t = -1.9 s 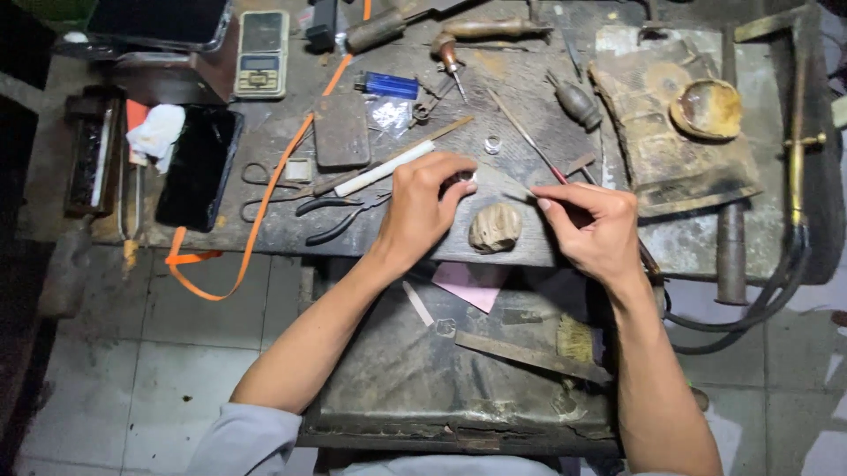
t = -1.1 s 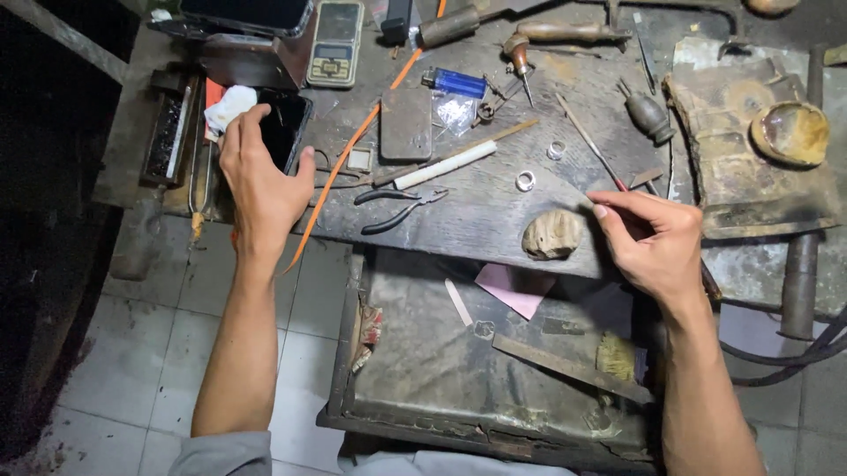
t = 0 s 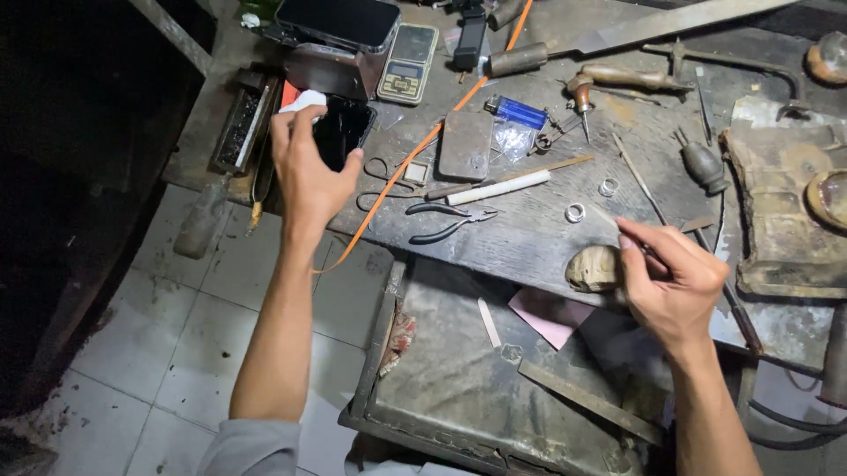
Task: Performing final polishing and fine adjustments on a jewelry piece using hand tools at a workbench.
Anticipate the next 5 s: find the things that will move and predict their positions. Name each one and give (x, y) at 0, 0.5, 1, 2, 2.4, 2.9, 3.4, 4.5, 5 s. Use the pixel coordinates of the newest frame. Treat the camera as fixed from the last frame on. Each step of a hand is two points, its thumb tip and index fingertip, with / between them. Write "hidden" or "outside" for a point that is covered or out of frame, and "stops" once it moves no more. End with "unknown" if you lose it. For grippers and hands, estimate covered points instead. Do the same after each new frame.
small silver ring: (574, 213) (574, 213) (574, 213) (599, 222) (610, 226) stops
thin metal needle file: (613, 219) (650, 237) (646, 239) (642, 238) (640, 241) (642, 239) (638, 243) stops
left hand: (356, 151)/(325, 114) (278, 194)/(319, 178) (428, 185)/(454, 159) (616, 225)/(622, 219) (621, 238)/(627, 215) (614, 233)/(626, 213) (616, 232)/(627, 219) (613, 230)/(627, 219) (609, 235)/(625, 221)
right hand: (628, 234)/(617, 223) (663, 251)/(659, 240) (660, 252)/(655, 239) (653, 246)/(647, 238) (649, 250)/(640, 243) (656, 247)/(644, 239) (649, 252)/(638, 245) stops

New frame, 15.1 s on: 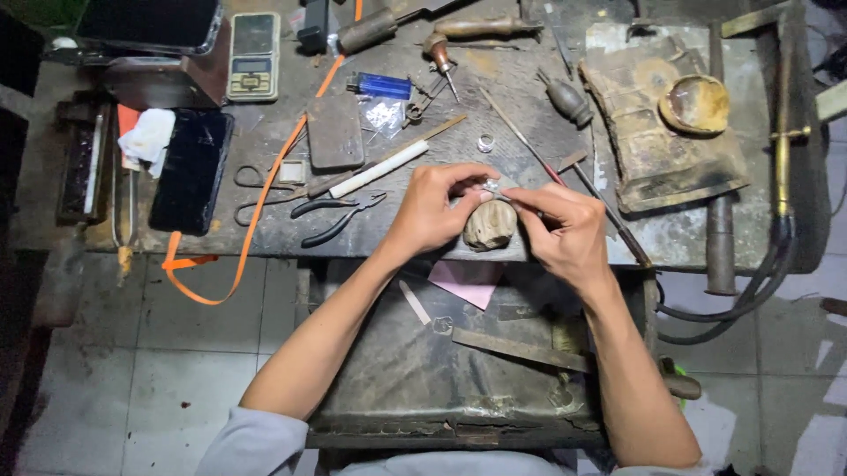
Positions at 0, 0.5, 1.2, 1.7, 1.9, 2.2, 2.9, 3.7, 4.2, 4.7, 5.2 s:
thin metal needle file: (503, 196) (510, 190) (511, 191) (511, 191) (511, 192) (510, 193) (513, 193) (514, 201) (514, 201) (516, 200) (524, 197)
right hand: (514, 199)/(503, 197) (521, 193)/(510, 188) (522, 197)/(509, 190) (525, 196)/(513, 192) (525, 199)/(512, 194) (525, 199)/(511, 193) (529, 198)/(516, 194) (525, 202)/(512, 198) (529, 203)/(516, 201) (529, 201)/(518, 198) (538, 199)/(527, 194)

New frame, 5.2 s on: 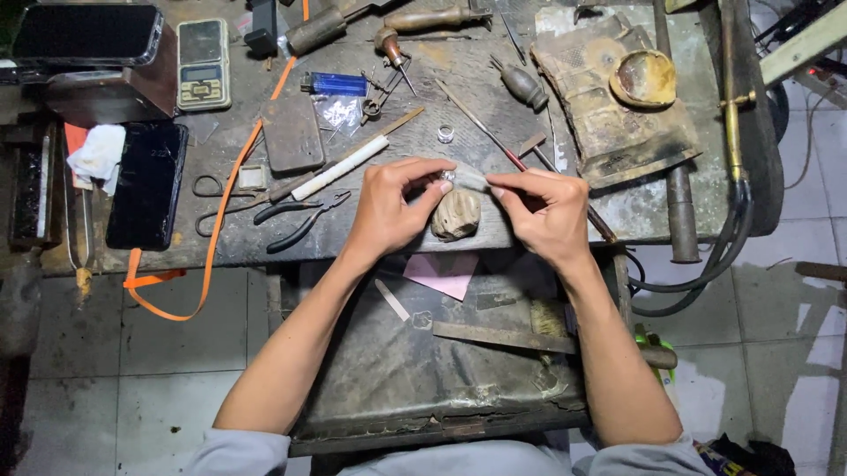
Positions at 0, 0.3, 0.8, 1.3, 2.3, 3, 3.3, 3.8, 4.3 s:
right hand: (497, 184)/(486, 179) (484, 189)/(472, 185) (481, 190)/(470, 187) (484, 188)/(472, 185) (494, 185)/(480, 181) (492, 190)/(478, 189) (497, 184)/(483, 180) (498, 180)/(488, 176) (493, 185)/(481, 182)

